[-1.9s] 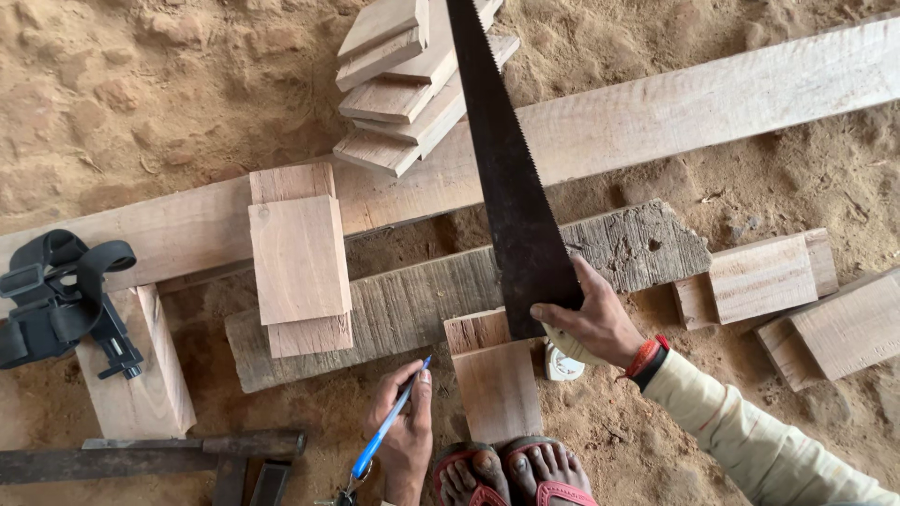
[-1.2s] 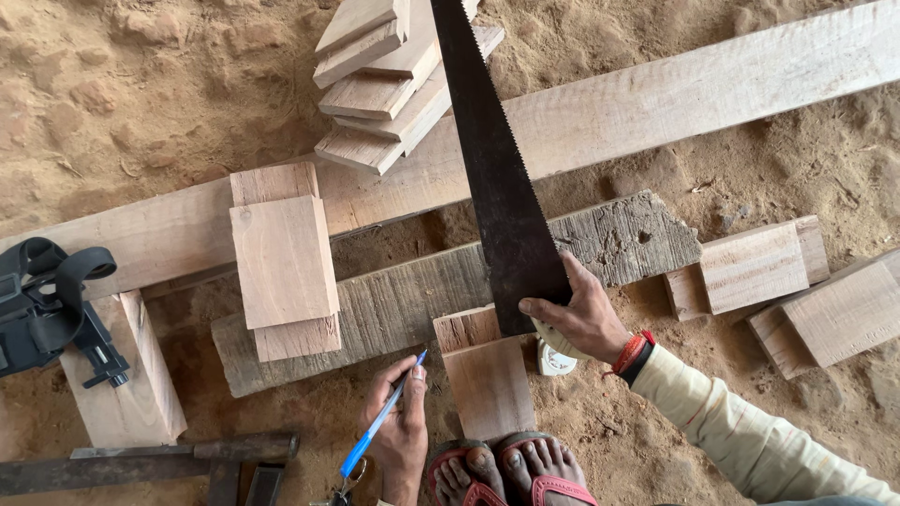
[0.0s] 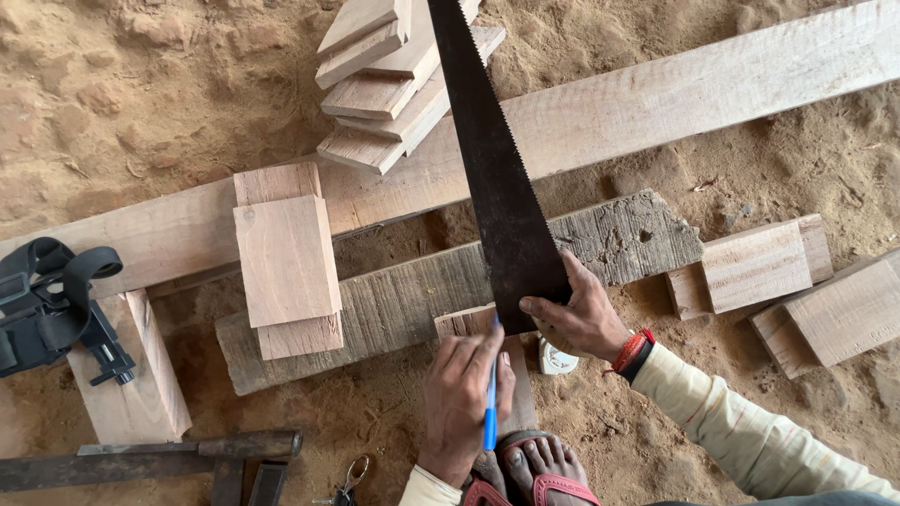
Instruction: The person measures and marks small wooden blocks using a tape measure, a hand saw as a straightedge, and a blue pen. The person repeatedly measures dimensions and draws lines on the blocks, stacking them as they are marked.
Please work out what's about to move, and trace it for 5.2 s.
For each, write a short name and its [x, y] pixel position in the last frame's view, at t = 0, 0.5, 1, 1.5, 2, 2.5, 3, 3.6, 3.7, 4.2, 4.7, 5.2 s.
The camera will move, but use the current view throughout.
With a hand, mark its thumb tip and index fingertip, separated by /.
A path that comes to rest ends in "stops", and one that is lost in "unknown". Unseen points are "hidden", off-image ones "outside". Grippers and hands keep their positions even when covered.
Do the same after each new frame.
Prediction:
hand saw with cream handle: [506, 205] [504, 206] [578, 169] [597, 189] [608, 177] [486, 192] [471, 207] [469, 211] [469, 211] [465, 212] [570, 150] [535, 179]
blue pen: [492, 387] [481, 395] [413, 400] [440, 405] [432, 407] [444, 421] [445, 424] [444, 424] [441, 420] [434, 413] [441, 408] [441, 410]
left hand: [501, 357]/[494, 334] [499, 350]/[497, 340] [421, 360]/[416, 341] [466, 384]/[429, 364] [453, 382]/[424, 363] [459, 394]/[440, 374] [463, 397]/[444, 373] [466, 397]/[447, 374] [467, 397]/[448, 376] [467, 402]/[441, 374] [474, 391]/[446, 365] [472, 394]/[446, 371]
right hand: [526, 308]/[528, 274] [528, 306]/[510, 307] [584, 259]/[595, 233] [599, 261]/[641, 205] [596, 254]/[631, 212] [508, 285]/[507, 256] [493, 294]/[500, 275] [491, 298]/[501, 280] [489, 300]/[499, 282] [485, 304]/[498, 279] [555, 240]/[567, 211] [550, 270]/[555, 239]

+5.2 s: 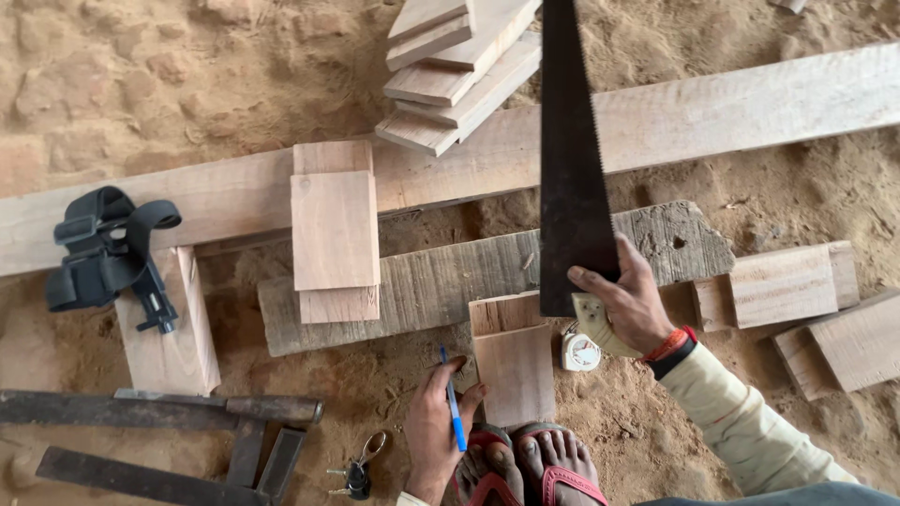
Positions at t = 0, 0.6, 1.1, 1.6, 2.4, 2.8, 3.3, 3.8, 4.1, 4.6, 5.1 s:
hand saw with cream handle: [571, 183] [552, 190] [611, 187] stops
blue pen: [453, 401] [446, 406] [446, 407] [447, 428] [364, 342] [356, 359] [378, 351] [372, 347] [368, 349] stops
small white tape measure: [579, 351] [579, 351] [579, 351] [583, 365] [590, 329] [576, 325] [589, 315] [583, 319] stops
left hand: [485, 388]/[461, 364] [481, 390]/[456, 368] [482, 388]/[453, 368] [463, 396]/[460, 388] [408, 350]/[405, 342] [387, 357]/[381, 350] [408, 353]/[396, 347] [399, 350]/[390, 344] [396, 352]/[388, 346] [395, 353]/[389, 348] [389, 352]/[381, 348]
right hand: [575, 273]/[582, 244] [550, 283]/[560, 261] [632, 265]/[658, 241] [583, 386]/[576, 352] [581, 343]/[578, 324] [569, 324]/[575, 321] [583, 318]/[588, 312] [572, 319]/[572, 312] [567, 320]/[560, 312] stops

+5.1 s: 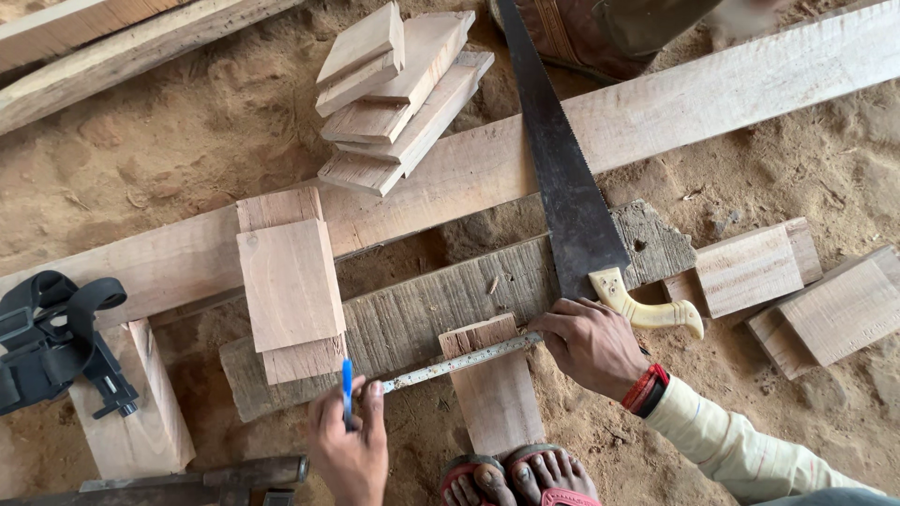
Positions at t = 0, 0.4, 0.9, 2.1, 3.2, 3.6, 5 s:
blue pen: [347, 394] [429, 380] [458, 383] [463, 388] [450, 372] [443, 354] [464, 332]
small white tape measure: [553, 335] [553, 335] [551, 336] [547, 339] [544, 331] [560, 320] [557, 283]
left hand: [372, 389]/[363, 385] [449, 372]/[459, 363] [495, 358]/[492, 351] [496, 358]/[491, 350] [485, 347]/[480, 342] [460, 343]/[453, 334] [489, 350]/[470, 315]
right hand: [542, 330]/[535, 326] [541, 334]/[533, 324] [542, 338]/[533, 326] [540, 342]/[531, 328] [538, 331]/[532, 317] [544, 322]/[541, 304] [542, 285]/[529, 272]

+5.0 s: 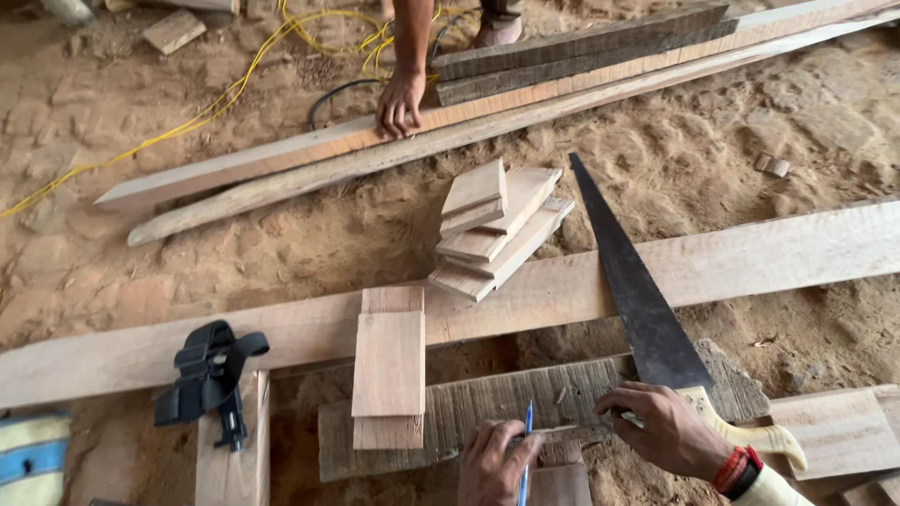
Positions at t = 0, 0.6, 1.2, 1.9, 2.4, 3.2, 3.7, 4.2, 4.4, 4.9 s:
blue pen: [526, 453] [526, 476] [508, 496] [510, 500] [510, 500] [503, 502] [508, 496] [515, 487] stops
small white tape measure: [624, 420] [627, 428] [605, 445] stops
left hand: [550, 477]/[533, 436] [531, 474]/[534, 451] [514, 473]/[519, 459] [506, 470]/[521, 457] [504, 472]/[522, 458] [525, 472]/[523, 448] [550, 462]/[546, 453] [552, 460]/[549, 448] stops
right hand: [609, 419]/[596, 403] [611, 431]/[606, 418] [591, 444]/[582, 437] [601, 444]/[584, 438] [597, 442]/[586, 438] [591, 444]/[577, 440] stops

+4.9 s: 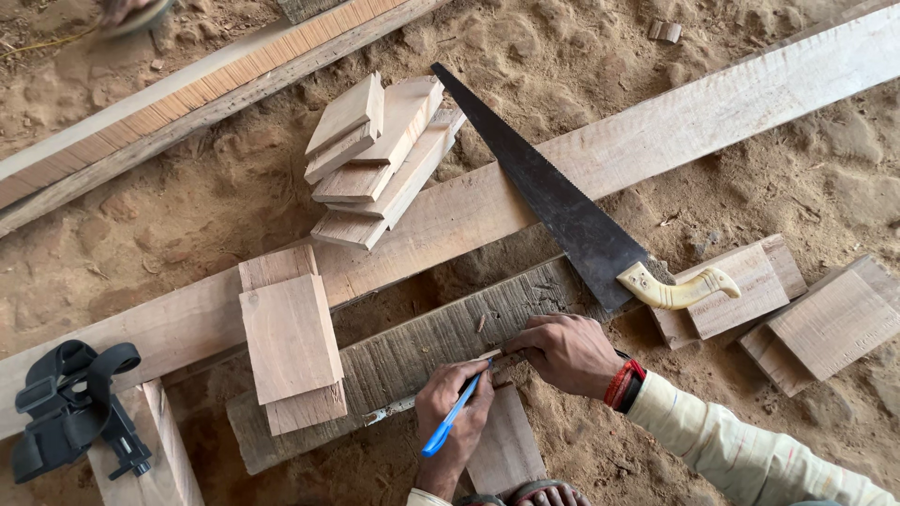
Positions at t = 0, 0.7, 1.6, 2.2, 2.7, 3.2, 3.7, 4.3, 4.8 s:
blue pen: [457, 409] [408, 431] [405, 447] [412, 433] [416, 429] [419, 427] [419, 428] [401, 432] [429, 447]
left hand: [485, 374]/[480, 364] [436, 389]/[438, 378] [433, 401]/[430, 390] [447, 391]/[443, 383] [452, 389]/[448, 381] [454, 387]/[449, 378] [454, 386]/[448, 379] [433, 387]/[430, 376] [442, 405]/[436, 391]

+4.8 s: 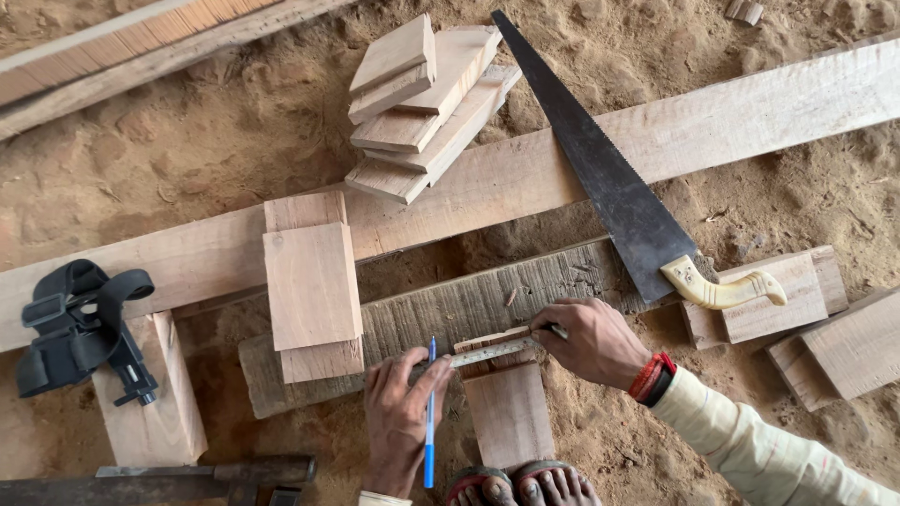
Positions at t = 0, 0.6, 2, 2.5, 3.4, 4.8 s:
blue pen: [430, 413] [422, 417] [415, 397] [424, 393] stops
left hand: [447, 374]/[444, 359] [441, 379]/[439, 363] [457, 361]/[454, 354] [466, 359]/[462, 351] [465, 358]/[460, 349] [458, 350]/[453, 341]

